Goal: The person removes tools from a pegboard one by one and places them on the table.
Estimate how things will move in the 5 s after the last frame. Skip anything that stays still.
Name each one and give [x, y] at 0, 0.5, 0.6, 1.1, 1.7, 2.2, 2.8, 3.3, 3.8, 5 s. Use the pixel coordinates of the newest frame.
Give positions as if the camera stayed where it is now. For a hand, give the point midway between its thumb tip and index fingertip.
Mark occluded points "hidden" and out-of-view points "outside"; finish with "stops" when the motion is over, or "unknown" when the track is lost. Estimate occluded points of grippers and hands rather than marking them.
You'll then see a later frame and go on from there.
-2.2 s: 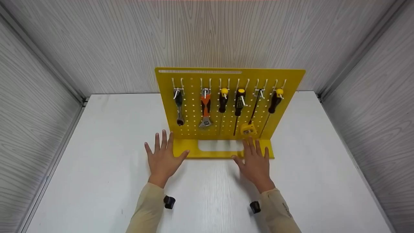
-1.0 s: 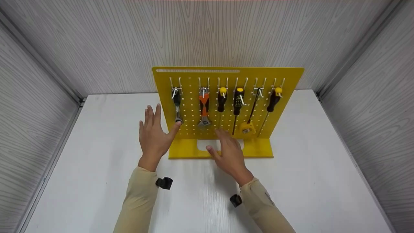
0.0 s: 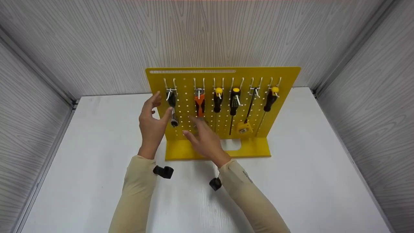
ratchet wrench with dark green handle: [173, 108] [173, 108] [173, 108] [173, 108] [173, 111] [173, 114] [173, 118] [174, 122] [176, 126] [175, 143]
left hand: [164, 97] [168, 94] [168, 93] [169, 93] [169, 94] [169, 97] [168, 101] [169, 105] [168, 109] [159, 131]
right hand: [184, 121] [176, 119] [175, 119] [173, 119] [173, 125] [172, 130] [173, 133] [174, 137] [177, 139] [187, 150]

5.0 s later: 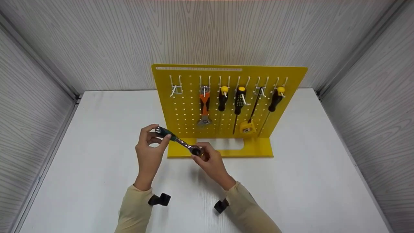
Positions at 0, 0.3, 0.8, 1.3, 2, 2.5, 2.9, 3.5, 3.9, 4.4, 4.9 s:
ratchet wrench with dark green handle: [179, 141] [182, 148] [185, 155] [186, 158] [188, 163] [189, 163] [189, 163] [190, 163] stops
left hand: [163, 128] [164, 141] [165, 151] [166, 157] [167, 163] [168, 163] [168, 162] [167, 161] [163, 154] [167, 141] [180, 124]
right hand: [190, 148] [196, 152] [200, 155] [201, 158] [202, 162] [202, 162] [202, 163] [203, 161] [207, 155] [207, 143] [207, 133]

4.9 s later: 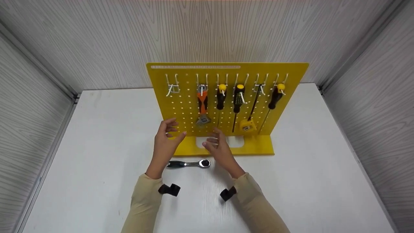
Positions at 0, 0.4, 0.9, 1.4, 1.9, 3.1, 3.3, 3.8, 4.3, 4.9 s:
adjustable wrench with orange handle: [203, 106] [203, 106] [203, 106] [203, 106] [202, 107] [204, 116] [204, 116] [204, 118] [205, 120] [204, 123]
left hand: [179, 123] [189, 112] [195, 105] [199, 102] [199, 103] [201, 108] [201, 108] [201, 110] [201, 113] [201, 116]
right hand: [206, 132] [205, 127] [203, 123] [204, 122] [203, 124] [205, 135] [205, 136] [205, 138] [206, 139] [206, 142]

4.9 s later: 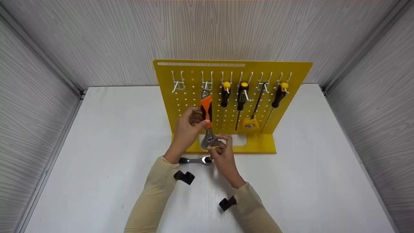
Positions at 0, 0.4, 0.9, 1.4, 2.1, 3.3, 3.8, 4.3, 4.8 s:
adjustable wrench with orange handle: [208, 120] [208, 123] [202, 129] [196, 136] [188, 152] [185, 163] [185, 169] [186, 174] [188, 176]
left hand: [205, 113] [205, 117] [199, 122] [192, 128] [181, 143] [175, 157] [169, 160] [169, 169] [171, 172]
right hand: [210, 139] [210, 142] [208, 149] [206, 153] [206, 166] [204, 170] [206, 173] [208, 175] [209, 177]

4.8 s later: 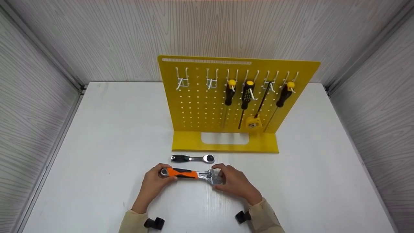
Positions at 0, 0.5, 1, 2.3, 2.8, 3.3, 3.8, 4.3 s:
adjustable wrench with orange handle: [190, 174] [192, 173] [193, 172] [196, 173] [206, 174] stops
left hand: [173, 170] [173, 170] [174, 170] [173, 169] [173, 159] [179, 139] [190, 119] [213, 105]
right hand: [211, 175] [212, 173] [211, 173] [212, 172] [218, 166] [225, 147] [225, 135] [226, 125]

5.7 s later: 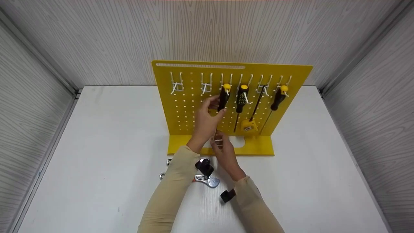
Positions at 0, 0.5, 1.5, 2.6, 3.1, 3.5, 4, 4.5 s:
black screwdriver with yellow cap: [221, 109] [222, 112] [228, 121] [224, 127] [211, 129] [201, 139] [191, 160] [184, 172]
left hand: [221, 100] [222, 101] [228, 110] [218, 116] [198, 117] [182, 127] [168, 155] [161, 168]
right hand: [210, 134] [212, 138] [219, 144] [229, 150] [228, 151] [227, 155] [224, 163] [219, 172]

